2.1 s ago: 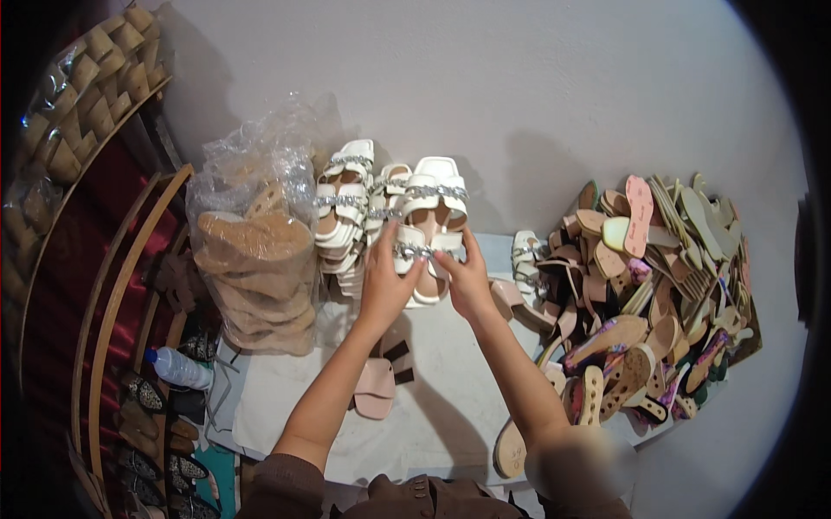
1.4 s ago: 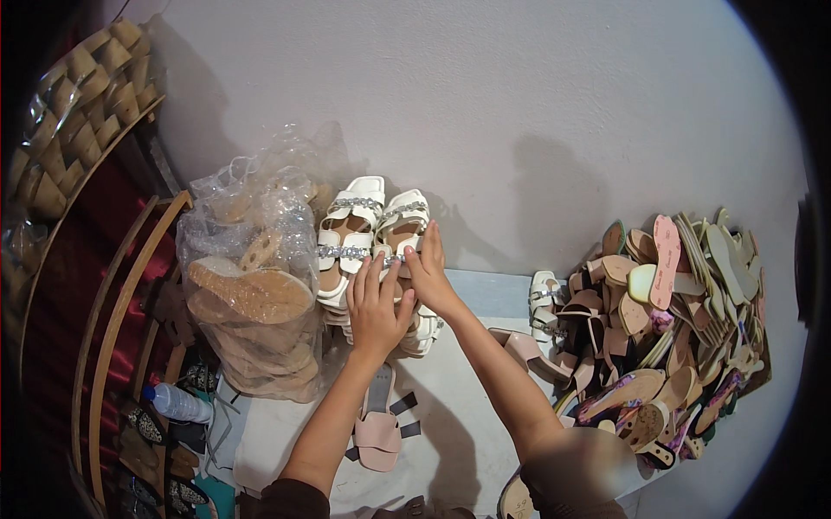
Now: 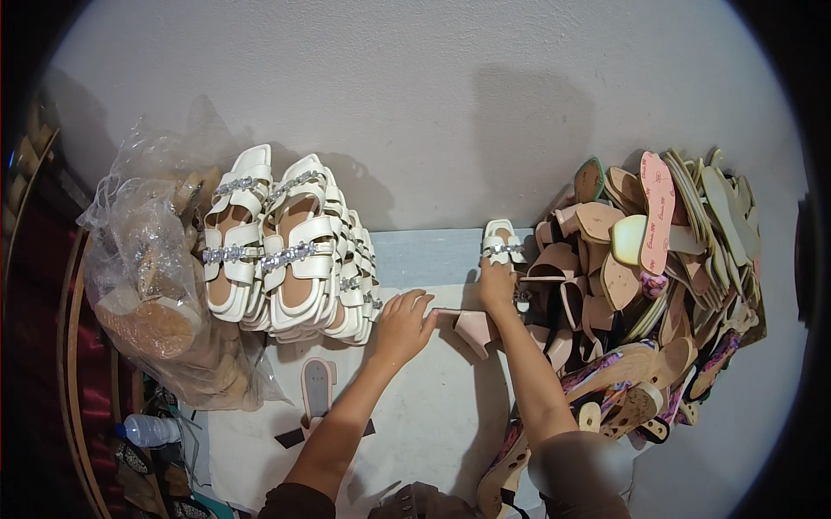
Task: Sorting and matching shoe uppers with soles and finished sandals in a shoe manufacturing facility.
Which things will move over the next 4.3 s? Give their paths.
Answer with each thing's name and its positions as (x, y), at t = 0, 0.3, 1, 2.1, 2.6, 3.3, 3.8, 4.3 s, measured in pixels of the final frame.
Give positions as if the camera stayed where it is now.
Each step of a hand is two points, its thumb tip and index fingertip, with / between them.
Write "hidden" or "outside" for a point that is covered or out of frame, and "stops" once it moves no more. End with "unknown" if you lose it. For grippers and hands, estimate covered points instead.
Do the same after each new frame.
white rhinestone sandal pair: (501, 257) (443, 276) (443, 263) (272, 203) (287, 228) stops
dark H-shaped shoe upper: (301, 433) (301, 433) (301, 433) (301, 433) (301, 433) (348, 431) (450, 452) (451, 472)
pink block-heel sandal: (318, 402) (318, 402) (318, 402) (318, 402) (318, 402) (327, 418) (347, 430) (350, 441)
left hand: (435, 312)/(431, 296) (430, 308)/(423, 295) (436, 295)/(419, 273) (309, 292)/(269, 232) (314, 332)/(284, 291) (331, 427)/(327, 419) (380, 434)/(376, 424) (436, 473)/(436, 453)
right hand: (487, 275)/(487, 267) (453, 291)/(441, 276) (462, 278)/(464, 272) (287, 185)/(312, 175) (341, 224)/(365, 191) (358, 408)/(352, 398) (464, 419)/(471, 400) (460, 458)/(452, 442)

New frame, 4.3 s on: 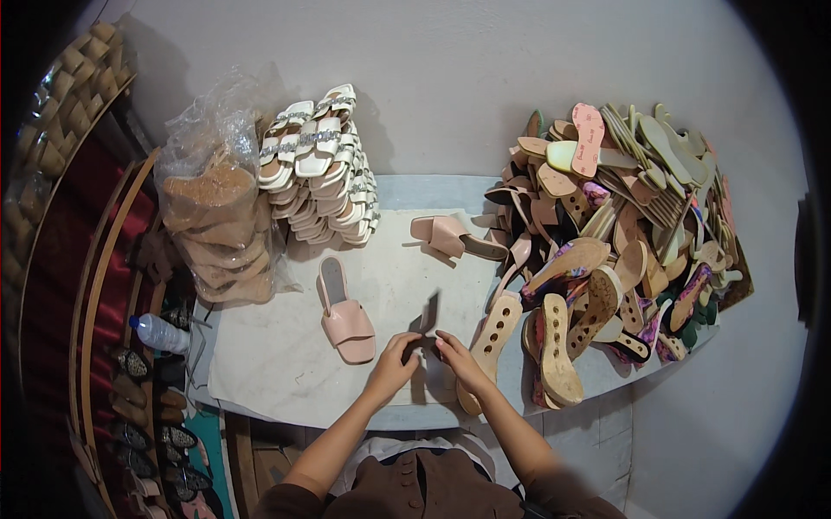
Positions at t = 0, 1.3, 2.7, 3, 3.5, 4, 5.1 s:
dark H-shaped shoe upper: (427, 331) (365, 254) (311, 263) stops
pink block-heel sandal: (344, 314) (349, 313) (321, 336) (326, 342) (365, 326) (387, 315) (383, 305)
pink block-heel sandal: (454, 237) (454, 237) (454, 237) (454, 237) (454, 237) (454, 237) (415, 242)
left hand: (418, 356)/(418, 335) (357, 319)/(356, 301) (316, 327)/(316, 313) (316, 338)/(312, 327) (357, 315)/(355, 304) (386, 327)/(387, 309) (374, 306)/(377, 302)
right hand: (439, 340)/(433, 334) (382, 271)/(380, 268) (328, 262)/(315, 253) (350, 296)/(343, 286) (380, 323)/(374, 308) (454, 274)/(454, 251) (431, 261)/(429, 243)

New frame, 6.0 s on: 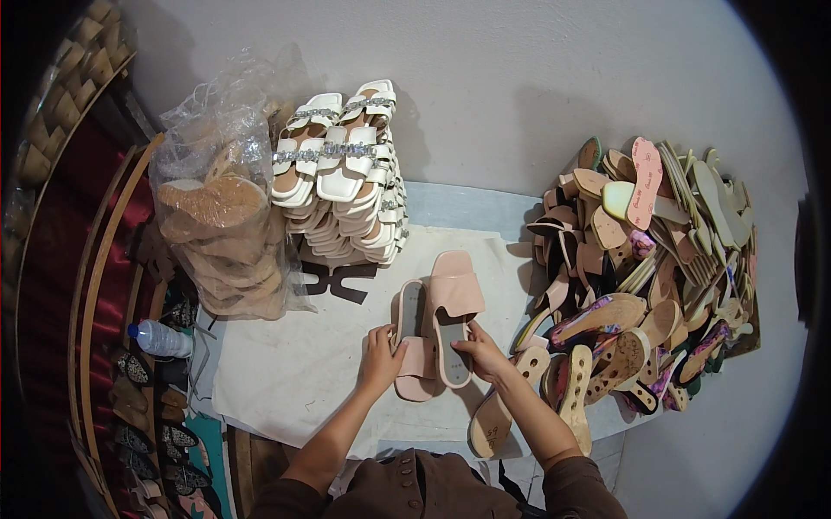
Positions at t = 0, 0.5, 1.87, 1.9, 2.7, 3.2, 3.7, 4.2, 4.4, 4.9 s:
pink block-heel sandal: (414, 343) (398, 356) (449, 277) (450, 270) (423, 207) stops
pink block-heel sandal: (454, 315) (418, 332) (471, 283) (474, 277) (444, 211) stops
left hand: (404, 345)/(390, 326) (392, 343)/(387, 335) (447, 305)/(441, 287) (450, 298)/(443, 280) (421, 233)/(417, 223) (422, 241)/(418, 224) (426, 268)/(430, 242) (421, 278)/(424, 251) (425, 283)/(428, 258) (436, 320)/(431, 315)
right hand: (451, 344)/(455, 318) (417, 359)/(420, 331) (465, 318)/(483, 306) (465, 311)/(484, 298) (441, 243)/(457, 222) (438, 249)/(459, 229) (438, 252)/(457, 228) (446, 253)/(467, 236) (438, 270)/(455, 252) (442, 321)/(441, 308)

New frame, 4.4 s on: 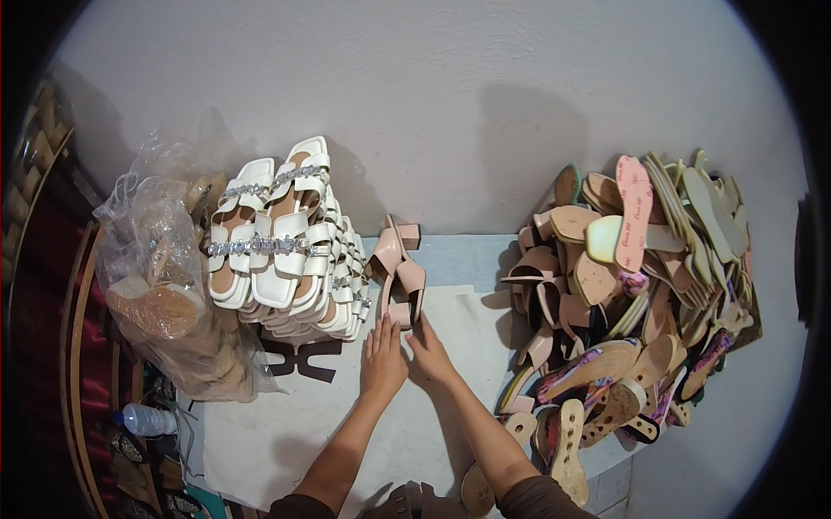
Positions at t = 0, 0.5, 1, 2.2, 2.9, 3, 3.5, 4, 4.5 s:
pink heeled sandal with yellow insole: (530, 363) (530, 363) (528, 356) (458, 332) (414, 407) (401, 416) (401, 380) (398, 397) (413, 392)
left hand: (395, 352)/(395, 324) (410, 391)/(404, 386) (459, 390)/(460, 376) (431, 381)/(426, 365) (414, 420)/(408, 389) (393, 420)/(398, 394) (363, 387)/(371, 369) (407, 394)/(383, 374) (413, 393)/(390, 370)
right hand: (407, 336)/(424, 311) (417, 393)/(415, 377) (500, 372)/(493, 364) (469, 337)/(468, 321) (432, 389)/(438, 349) (439, 400)/(421, 365) (410, 411)/(429, 395) (459, 392)/(456, 373) (534, 308)/(535, 292)

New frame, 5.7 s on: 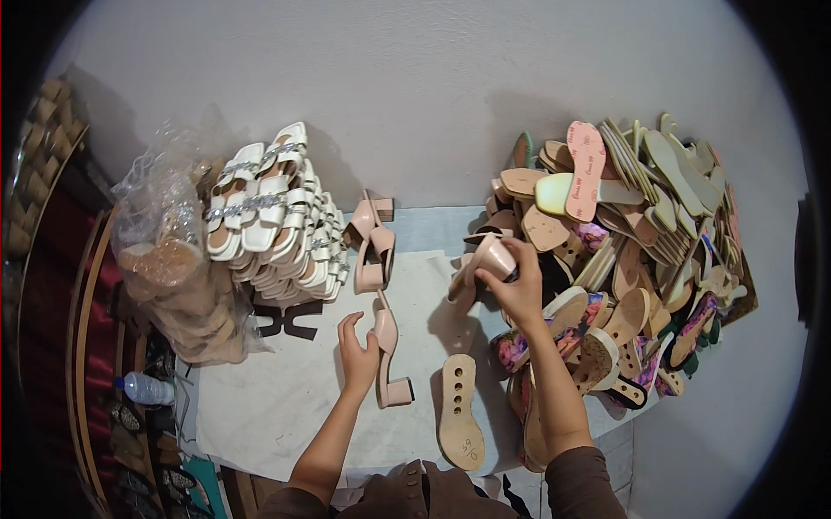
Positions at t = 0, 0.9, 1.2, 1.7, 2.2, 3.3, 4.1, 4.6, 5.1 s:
pink heeled sandal with yellow insole: (387, 348) (373, 346) (370, 348) (380, 352) (388, 351) (362, 218) stops
pink block-heel sandal: (482, 270) (443, 318) (410, 346) (403, 349) (408, 346) (382, 210) (381, 217) (374, 214) (384, 219)
left hand: (372, 334)/(362, 315) (376, 364)/(367, 363) (373, 367)/(364, 367) (380, 373)/(371, 372) (393, 371)/(385, 369) (361, 242)/(356, 228) (362, 248)/(354, 240) (357, 246)/(351, 235) (361, 247)/(350, 233)
right hand: (482, 274)/(505, 242) (461, 275)/(478, 263) (412, 298)/(427, 290) (401, 302)/(416, 293) (395, 343)/(406, 328) (376, 230)/(395, 212) (377, 231)/(393, 212) (372, 248)/(366, 217) (388, 245)/(394, 206)

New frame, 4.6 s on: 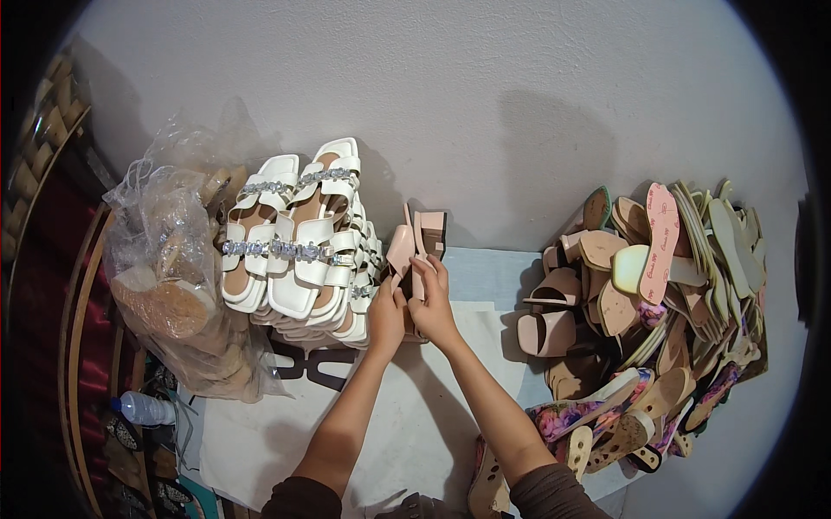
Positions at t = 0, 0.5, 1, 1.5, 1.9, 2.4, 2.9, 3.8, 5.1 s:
pink heeled sandal with yellow insole: (401, 262) (407, 262) (417, 246) (466, 279) (466, 278) (456, 281) (457, 282) (451, 284) (453, 287)
pink block-heel sandal: (426, 259) (437, 266) (449, 251) (485, 277) (488, 287) (473, 287) stops
left hand: (399, 291)/(391, 275) (404, 292)/(391, 274) (415, 284)/(406, 267) (464, 303)/(460, 294) (461, 307)/(450, 278) (462, 326)/(468, 301) (449, 334)/(458, 310) (437, 326)/(422, 304) (431, 348)/(415, 321)
right hand: (419, 298)/(415, 261) (437, 298)/(448, 251) (459, 304)/(450, 259) (486, 315)/(478, 284) (483, 315)/(498, 282) (464, 319)/(485, 289) (470, 307)/(486, 285) (475, 304)/(500, 276) (466, 331)/(482, 297)

